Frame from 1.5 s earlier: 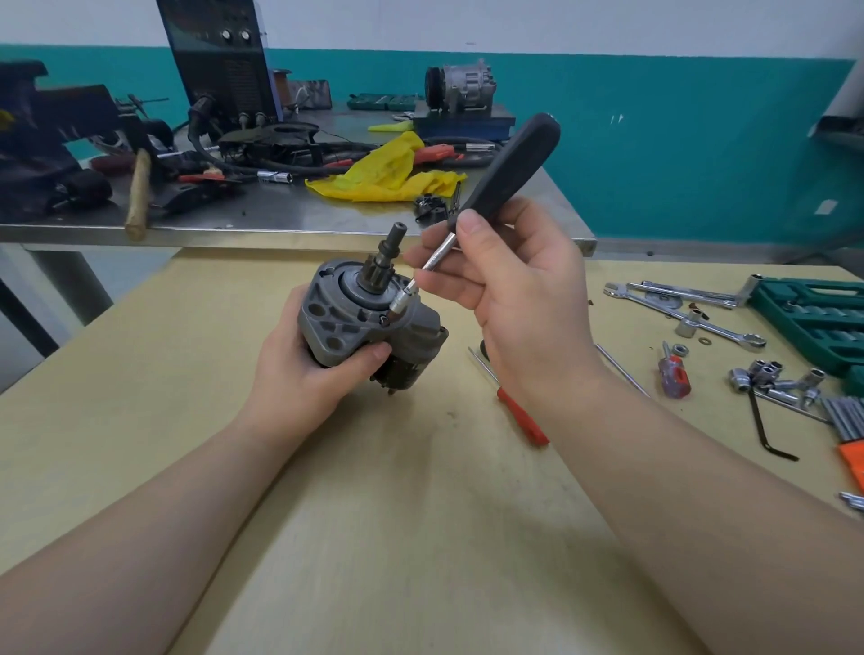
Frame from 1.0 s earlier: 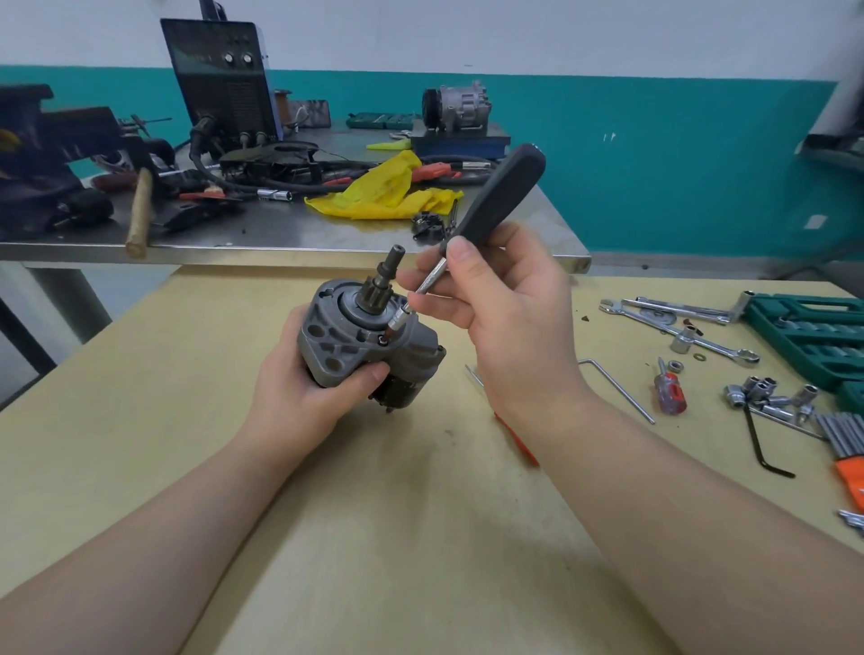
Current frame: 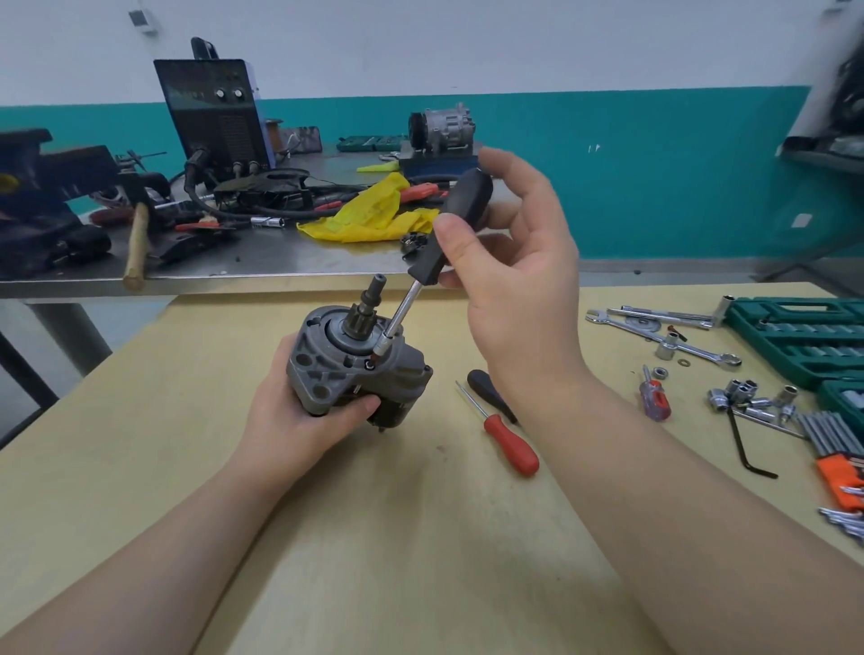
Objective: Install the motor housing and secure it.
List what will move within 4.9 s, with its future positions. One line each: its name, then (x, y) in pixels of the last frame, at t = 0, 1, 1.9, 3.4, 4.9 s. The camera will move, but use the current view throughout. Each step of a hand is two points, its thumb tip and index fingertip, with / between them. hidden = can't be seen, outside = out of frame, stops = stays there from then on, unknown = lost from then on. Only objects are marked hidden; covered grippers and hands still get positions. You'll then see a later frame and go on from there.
left hand: (372, 404)/(341, 341) (353, 402)/(336, 334) (359, 409)/(338, 345) (365, 401)/(347, 346) (363, 396)/(342, 347)
right hand: (447, 222)/(477, 165) (459, 230)/(486, 156) (435, 239)/(467, 161) (453, 229)/(479, 162) (441, 226)/(472, 164)

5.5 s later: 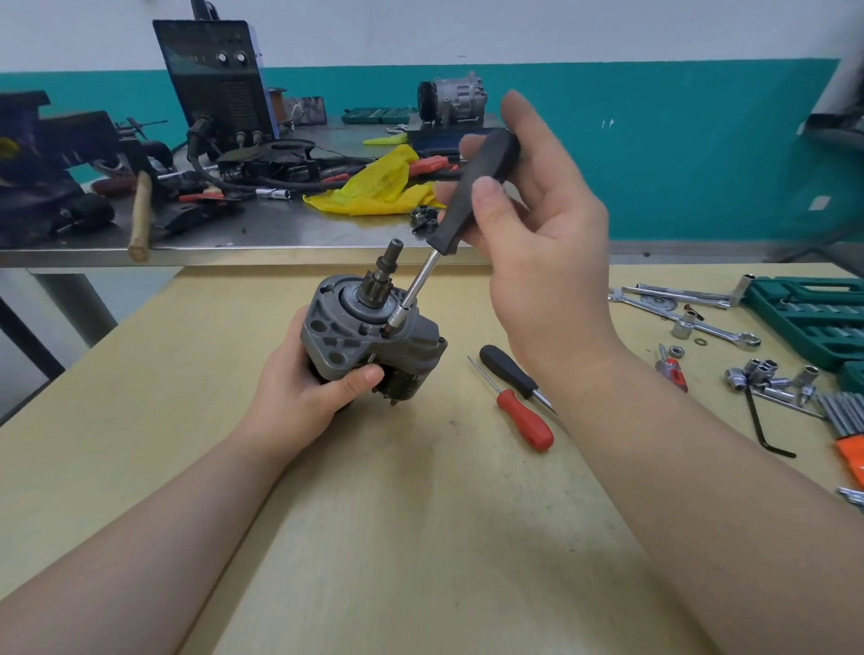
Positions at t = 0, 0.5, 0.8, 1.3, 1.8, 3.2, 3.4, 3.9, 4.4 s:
right hand: (482, 193)/(507, 115) (451, 198)/(492, 110) (457, 196)/(496, 108) (479, 190)/(511, 111) (468, 189)/(501, 117) (463, 191)/(489, 121) (481, 194)/(501, 122) (468, 187)/(496, 132) (473, 190)/(494, 119)

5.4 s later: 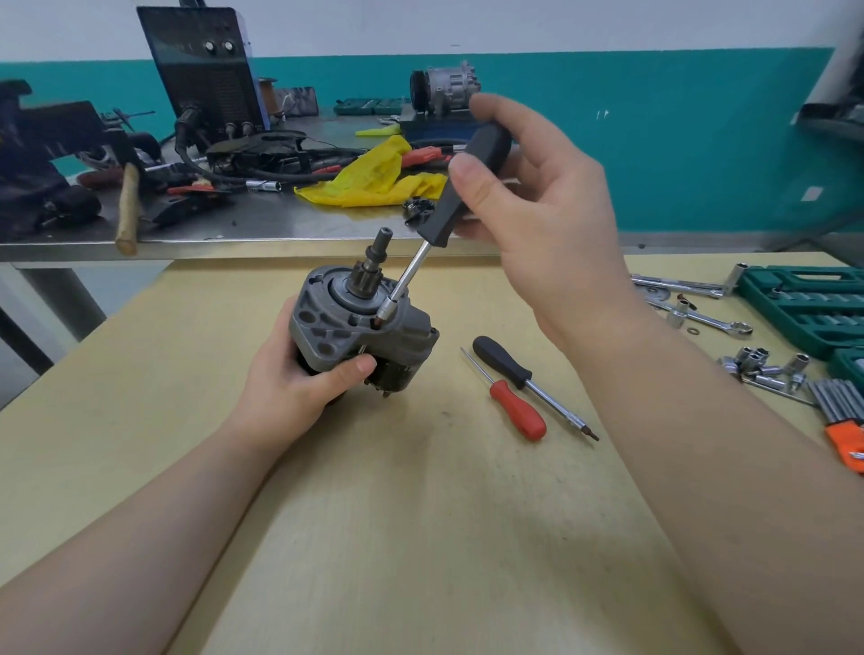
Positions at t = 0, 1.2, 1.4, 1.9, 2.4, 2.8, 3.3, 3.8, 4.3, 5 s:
black-handled bit screwdriver: (440, 226) (438, 223) (439, 224) (432, 220) (431, 221) (423, 218) (428, 217) (429, 220) (457, 223) (565, 355)
left hand: (366, 360)/(343, 303) (367, 360)/(345, 302) (368, 360)/(344, 303) (366, 358)/(343, 302) (368, 359)/(344, 301) (367, 358)/(344, 305) (368, 356)/(345, 302) (370, 356)/(345, 302) (370, 355)/(344, 301) (373, 332)/(346, 291)
right hand: (462, 169)/(473, 113) (466, 176)/(480, 99) (467, 169)/(483, 104) (456, 193)/(469, 94) (443, 190)/(457, 97) (443, 198)/(441, 94) (443, 178)/(450, 107) (428, 186)/(459, 131) (463, 168)/(502, 147) (513, 320)/(514, 304)

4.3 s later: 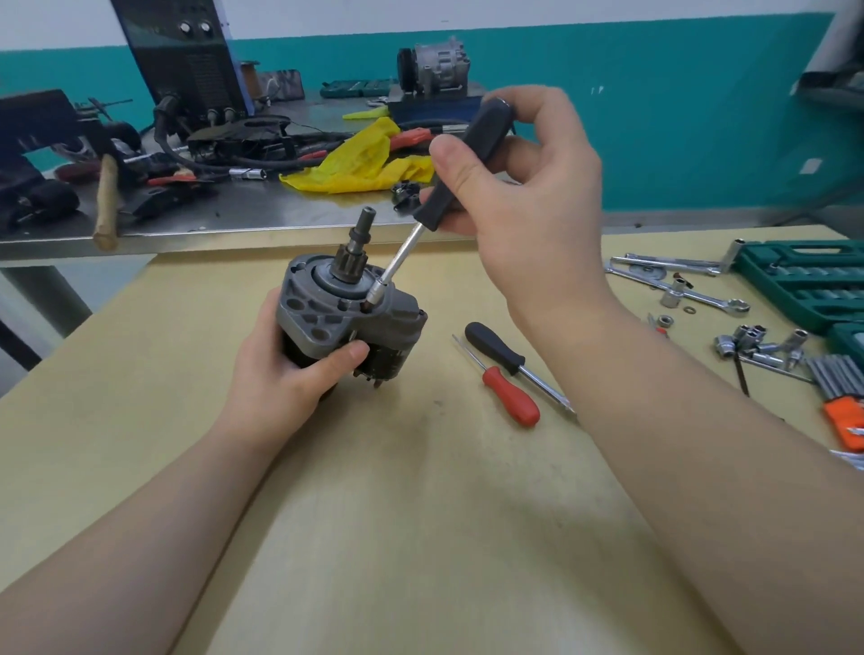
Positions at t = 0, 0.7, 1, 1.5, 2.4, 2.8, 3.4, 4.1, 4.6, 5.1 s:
starter motor: (347, 312) (350, 309) (349, 312) (347, 309) (380, 352) (380, 351) (384, 353) (387, 363) (418, 300) (404, 310)
black-handled bit screwdriver: (437, 204) (560, 339) (558, 339) stops
left hand: (357, 346)/(329, 291) (358, 322)/(329, 280) (344, 339)/(322, 282) (349, 320)/(337, 297) (356, 315)/(431, 358) (361, 318)/(437, 365) (367, 320)/(438, 363) (372, 321)/(442, 374) (355, 316)/(439, 381) (346, 337)/(353, 302)
right hand: (443, 145)/(484, 121) (506, 305)/(507, 288) (493, 302)/(499, 265) (390, 302)/(383, 258) (415, 250)/(421, 295) (447, 308)/(373, 259) (427, 335)/(369, 281) (423, 338)/(381, 309) (467, 316)/(422, 234) (434, 323)/(421, 281)

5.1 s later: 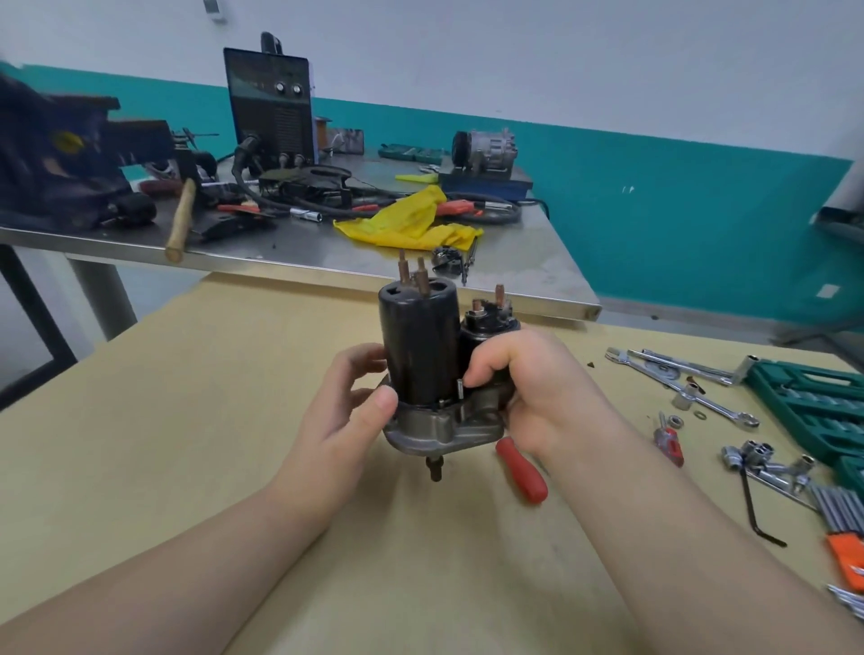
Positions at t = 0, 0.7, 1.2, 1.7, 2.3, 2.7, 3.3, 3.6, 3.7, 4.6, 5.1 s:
starter motor: (440, 371) (412, 380) (391, 377) (381, 366) (380, 365) (376, 365) (335, 370) (341, 372) (342, 376) (343, 390) (352, 400)
left hand: (387, 388)/(393, 355) (369, 367)/(391, 350) (372, 382)/(373, 340) (351, 359)/(373, 340) (354, 349)/(373, 332) (351, 345)/(370, 329) (309, 321)/(341, 330) (325, 319)/(360, 334) (320, 317)/(371, 343) unknown
right hand: (468, 389)/(459, 348) (442, 389)/(438, 365) (421, 393)/(419, 360) (432, 354)/(423, 325) (459, 356)/(408, 351) (451, 353)/(404, 349) (348, 412)/(361, 336) (410, 379)/(411, 350) (390, 393)/(401, 360) (380, 411)/(385, 369) (382, 433)/(376, 371)

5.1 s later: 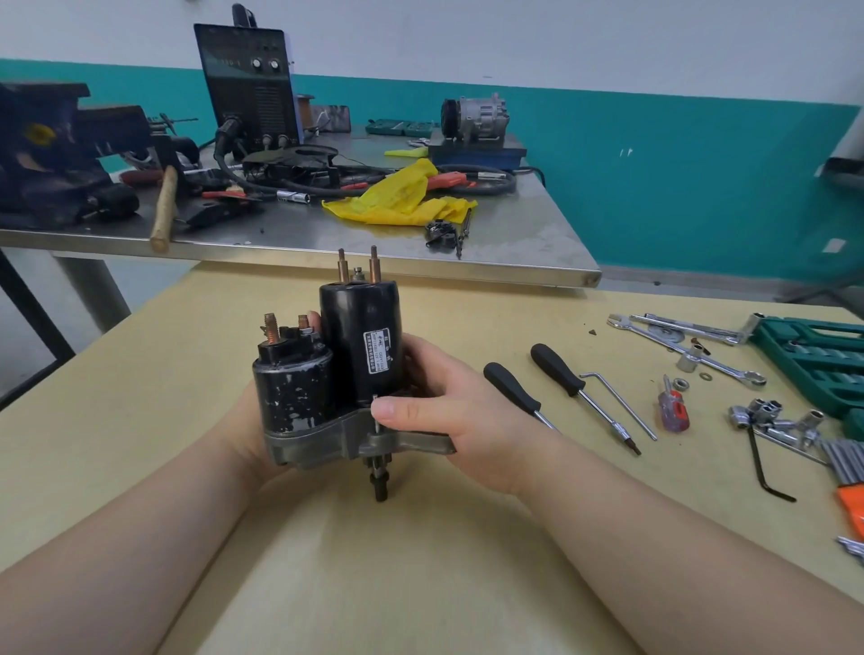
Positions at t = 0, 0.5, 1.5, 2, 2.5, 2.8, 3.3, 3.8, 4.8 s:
starter motor: (346, 380) (383, 382) (407, 351) (402, 379) (383, 376) (403, 376) (431, 393) stops
right hand: (377, 411)/(369, 348) (383, 386)/(376, 346) (396, 356)/(415, 317) (392, 410)/(435, 315) (378, 418)/(421, 309) (388, 389)/(418, 308) (427, 346)/(411, 364) (429, 351)/(411, 365) (435, 348)/(424, 375)

